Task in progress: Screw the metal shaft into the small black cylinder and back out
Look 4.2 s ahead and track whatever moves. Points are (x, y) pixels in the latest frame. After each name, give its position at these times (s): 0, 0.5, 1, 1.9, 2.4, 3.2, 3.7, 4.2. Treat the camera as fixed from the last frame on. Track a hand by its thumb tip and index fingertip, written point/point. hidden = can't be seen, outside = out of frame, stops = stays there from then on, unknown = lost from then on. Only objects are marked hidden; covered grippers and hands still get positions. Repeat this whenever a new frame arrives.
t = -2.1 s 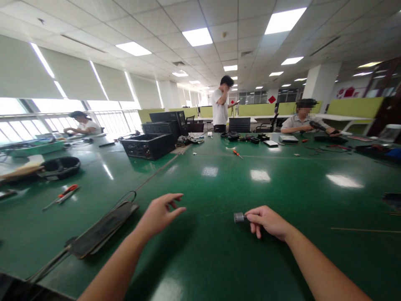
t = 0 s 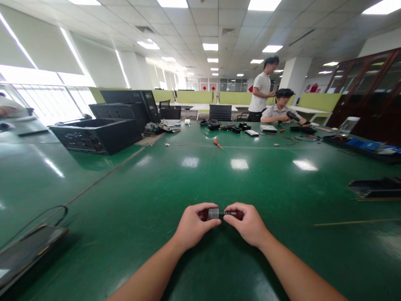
metal cylinder with shaft: (214, 214) (213, 213) (213, 212) (213, 211) (212, 210) (200, 198) (158, 227) (83, 279)
left hand: (221, 222)/(219, 208) (220, 221)/(218, 208) (220, 220)/(218, 207) (220, 219)/(217, 206) (220, 218)/(217, 205) (207, 204)/(202, 194) unknown
right hand: (225, 217)/(224, 214) (226, 216)/(224, 212) (226, 215)/(225, 213) (227, 214)/(226, 211) (229, 212)/(228, 210) (248, 189)/(245, 205) (241, 191)/(240, 204) (216, 228)/(221, 224)

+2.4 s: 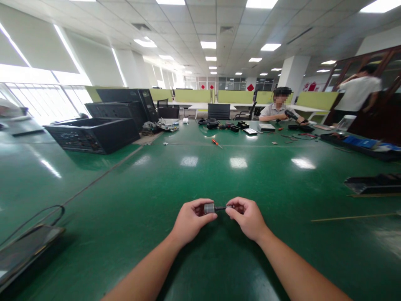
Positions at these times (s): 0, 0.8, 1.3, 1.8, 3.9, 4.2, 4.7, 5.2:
metal cylinder with shaft: (209, 208) (197, 197) (155, 226) (79, 277) (138, 220) (218, 208) stops
left hand: (217, 216)/(214, 203) (204, 202)/(199, 192) unknown
right hand: (227, 210)/(226, 208) (246, 186)/(243, 203) (239, 189)/(237, 202) (214, 226)/(219, 222) (220, 216)/(217, 208) (239, 211)/(232, 189) (225, 216)/(222, 208) (224, 212)/(223, 210)

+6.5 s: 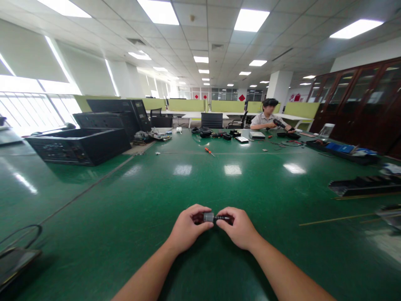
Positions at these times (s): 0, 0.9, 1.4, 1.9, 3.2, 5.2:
metal cylinder with shaft: (209, 217) (208, 217) (208, 216) (207, 216) (205, 213) (78, 296)
left hand: (212, 224)/(213, 212) (212, 224)/(212, 212) (212, 223)/(212, 212) (212, 221)/(211, 211) (211, 220)/(209, 209) (100, 275)/(107, 233)
right hand: (219, 221)/(216, 218) (218, 221)/(217, 220) (219, 220)/(218, 220) (219, 219)/(217, 217) (222, 215)/(221, 216) (229, 199)/(226, 208)

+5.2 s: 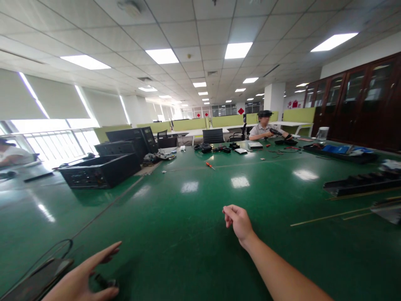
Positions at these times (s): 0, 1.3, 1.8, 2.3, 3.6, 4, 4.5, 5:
metal cylinder with shaft: (108, 286) (108, 286) (122, 265) (134, 250) (208, 225) stops
right hand: (224, 206)/(223, 214) (214, 219)/(207, 224) (213, 221)/(207, 226) (212, 224)/(207, 223) (217, 229)/(214, 227) stops

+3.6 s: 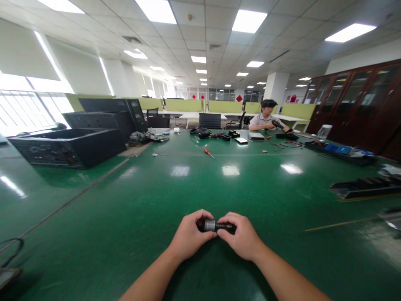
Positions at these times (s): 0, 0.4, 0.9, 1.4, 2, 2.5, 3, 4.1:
right hand: (220, 231)/(217, 227) (220, 229)/(217, 227) (221, 228)/(217, 227) (221, 228)/(218, 227) (222, 228)/(218, 225) (222, 225)/(219, 225) (223, 224)/(220, 225) (224, 222)/(221, 223)

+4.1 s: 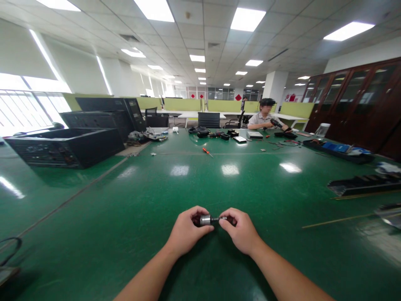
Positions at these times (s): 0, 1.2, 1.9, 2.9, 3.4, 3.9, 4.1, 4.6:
metal cylinder with shaft: (206, 220) (205, 219) (202, 214) outside outside outside outside outside
small dark sleeve: (223, 218) (224, 218) (227, 207) hidden hidden hidden hidden hidden
left hand: (211, 228)/(209, 217) (211, 226)/(209, 216) (209, 218)/(205, 209) unknown
right hand: (222, 220)/(219, 221) (221, 218)/(219, 220) (229, 204)/(226, 211) (222, 210)/(221, 214) (219, 229)/(212, 243) (221, 222)/(210, 230) (222, 228)/(211, 234) (220, 229)/(210, 233)

